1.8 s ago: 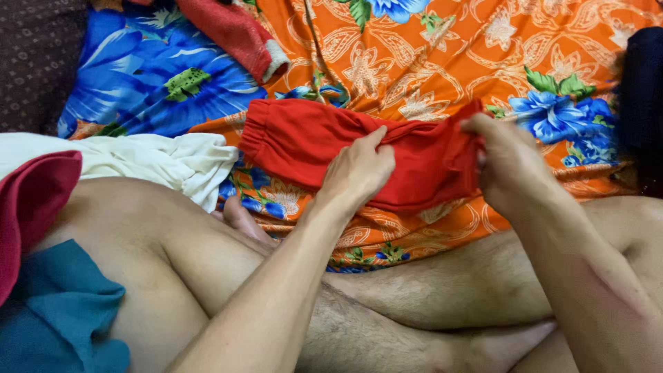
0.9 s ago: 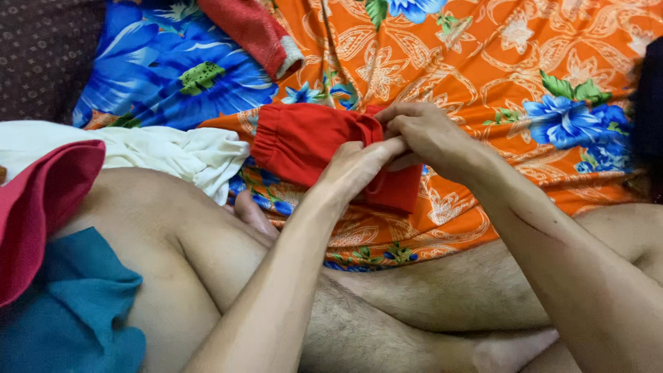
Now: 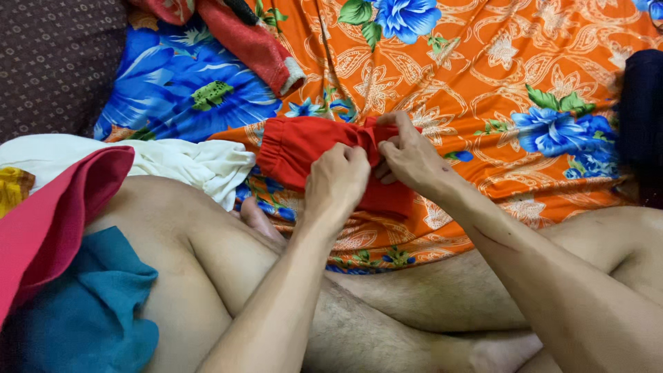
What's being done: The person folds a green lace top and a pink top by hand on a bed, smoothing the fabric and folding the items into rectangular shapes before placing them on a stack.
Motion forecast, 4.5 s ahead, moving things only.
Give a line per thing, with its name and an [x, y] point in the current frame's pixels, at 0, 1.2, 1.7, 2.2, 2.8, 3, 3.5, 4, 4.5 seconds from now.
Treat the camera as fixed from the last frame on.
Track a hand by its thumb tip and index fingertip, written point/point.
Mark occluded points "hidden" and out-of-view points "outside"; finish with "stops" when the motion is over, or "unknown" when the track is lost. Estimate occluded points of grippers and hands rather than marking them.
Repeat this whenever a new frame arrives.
small red pants: [329, 145] [341, 156] [340, 157] [338, 155] [342, 164] [342, 163] [347, 165] [349, 161] [351, 160]
left hand: [356, 154]/[355, 165] [352, 193]/[359, 204] [376, 160]/[356, 189] [354, 173]/[348, 181] [310, 138]/[269, 147] [298, 145]/[255, 155] [315, 147]/[287, 158] [328, 139]/[299, 148] [327, 140]/[303, 135]
right hand: [381, 149]/[376, 131] [387, 121]/[390, 117] [368, 143]/[375, 125] [364, 143]/[373, 128] [360, 156]/[372, 152] [364, 162]/[374, 159] [364, 162]/[362, 157] [365, 164]/[362, 161] [367, 149]/[371, 154]

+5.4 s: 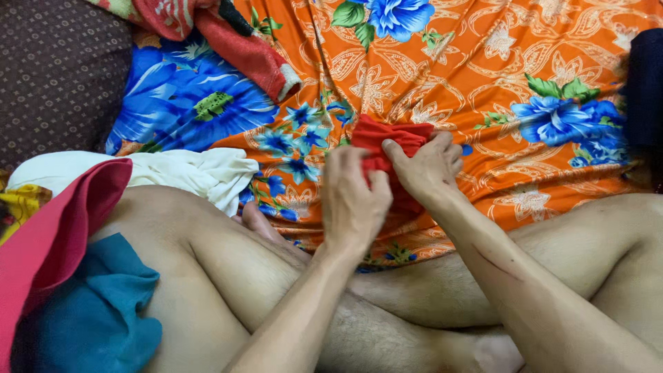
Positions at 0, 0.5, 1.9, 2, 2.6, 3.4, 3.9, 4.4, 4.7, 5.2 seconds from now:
small red pants: [385, 157] [425, 157] outside outside outside outside hidden hidden hidden hidden
left hand: [374, 178]/[372, 161] [427, 171]/[389, 158] outside outside outside outside [463, 236]/[455, 200] outside outside outside
right hand: [386, 146]/[432, 144] [422, 141]/[446, 148] outside outside outside outside [478, 203]/[459, 187] [114, 367]/[121, 308] [117, 352]/[144, 338] outside

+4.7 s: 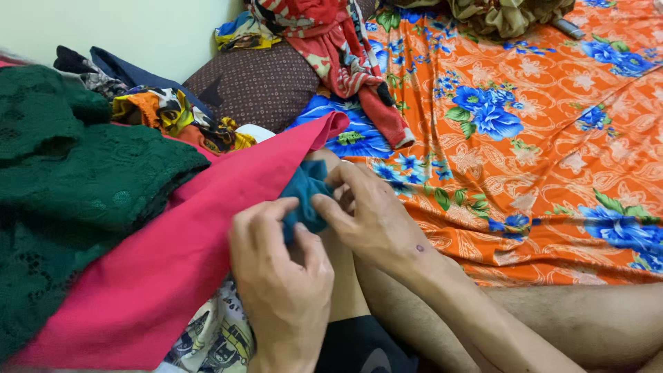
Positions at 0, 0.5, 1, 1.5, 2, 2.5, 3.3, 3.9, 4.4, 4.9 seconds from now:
green lace top: [73, 184] [73, 184] [445, 187] [593, 265] [574, 270] [543, 183] [517, 132] [528, 172] [506, 182] [488, 188]
left hand: [296, 233]/[292, 205] [150, 209]/[137, 172] [373, 8]/[389, 4] [568, 243]/[525, 200] [489, 226]/[495, 231] [489, 80]/[493, 89] [476, 182]/[458, 191] [508, 174]/[511, 179] [440, 208]/[431, 202] [418, 203]/[402, 174]
right hand: [318, 205]/[334, 203] [256, 194]/[265, 175] [634, 58]/[542, 35] [648, 208]/[593, 207] outside/[589, 210] [650, 168]/[614, 174] [532, 163]/[548, 185] outside [569, 259]/[587, 273] [490, 263]/[511, 246]

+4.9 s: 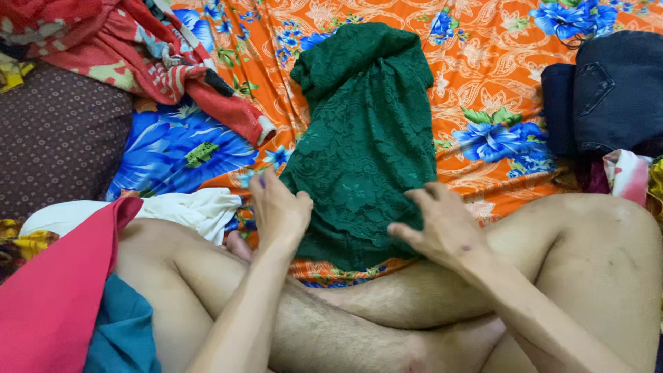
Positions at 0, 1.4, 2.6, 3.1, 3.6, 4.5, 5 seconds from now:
green lace top: [363, 150] [365, 150] [363, 164] [351, 159] [368, 224] [362, 191] [362, 202]
left hand: [299, 199]/[272, 172] [295, 209]/[288, 203] [347, 109]/[333, 97] [334, 77]/[328, 62] [325, 186]/[383, 176] [255, 139]/[280, 138] [320, 213]/[287, 210]
right hand: [390, 231]/[405, 199] [453, 230]/[452, 217] [401, 150]/[419, 136] [400, 238]/[414, 254] [429, 164]/[395, 170] [535, 145]/[503, 150] [438, 186]/[464, 171]

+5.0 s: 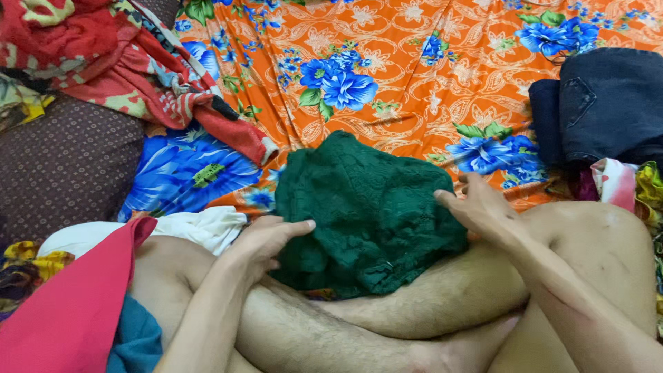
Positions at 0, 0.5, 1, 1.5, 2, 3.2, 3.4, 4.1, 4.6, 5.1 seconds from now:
green lace top: [363, 216] [368, 201] [390, 230] [406, 260] [364, 147] [374, 166] [375, 167] [368, 142] stops
left hand: [323, 226]/[291, 226] [252, 164]/[257, 163] [278, 183]/[294, 178] [294, 280]/[288, 278] [259, 87]/[263, 87] [270, 228]/[277, 224] [259, 237]/[259, 218] [248, 234]/[267, 204] [253, 180]/[253, 179] [252, 181]/[253, 202]
right hand: [435, 198]/[460, 183] [493, 141]/[494, 162] [491, 197]/[470, 206] [492, 255]/[512, 269] [489, 92]/[483, 96] [489, 233]/[480, 223] [501, 233]/[506, 209] [489, 241]/[466, 211] [525, 182]/[508, 200] [499, 182]/[498, 180]

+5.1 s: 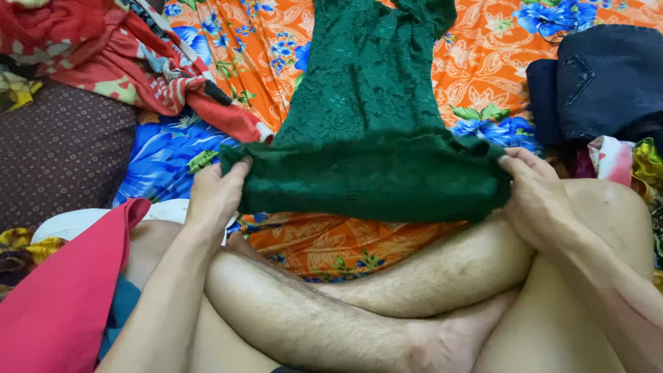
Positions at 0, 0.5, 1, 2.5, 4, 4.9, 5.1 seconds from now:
green lace top: [368, 116] [370, 120] [371, 132] [367, 125] [364, 119] stops
left hand: [248, 162]/[249, 183] [257, 166]/[249, 189] [254, 202]/[240, 202] [277, 154]/[272, 167] [340, 187]/[323, 159] [322, 188]/[310, 159] [296, 196]/[290, 190]
right hand: [498, 161]/[497, 158] [476, 171]/[463, 159] [468, 201]/[453, 207] [466, 173]/[478, 183] [377, 182]/[396, 155] [391, 188]/[413, 157] [404, 209]/[427, 185]

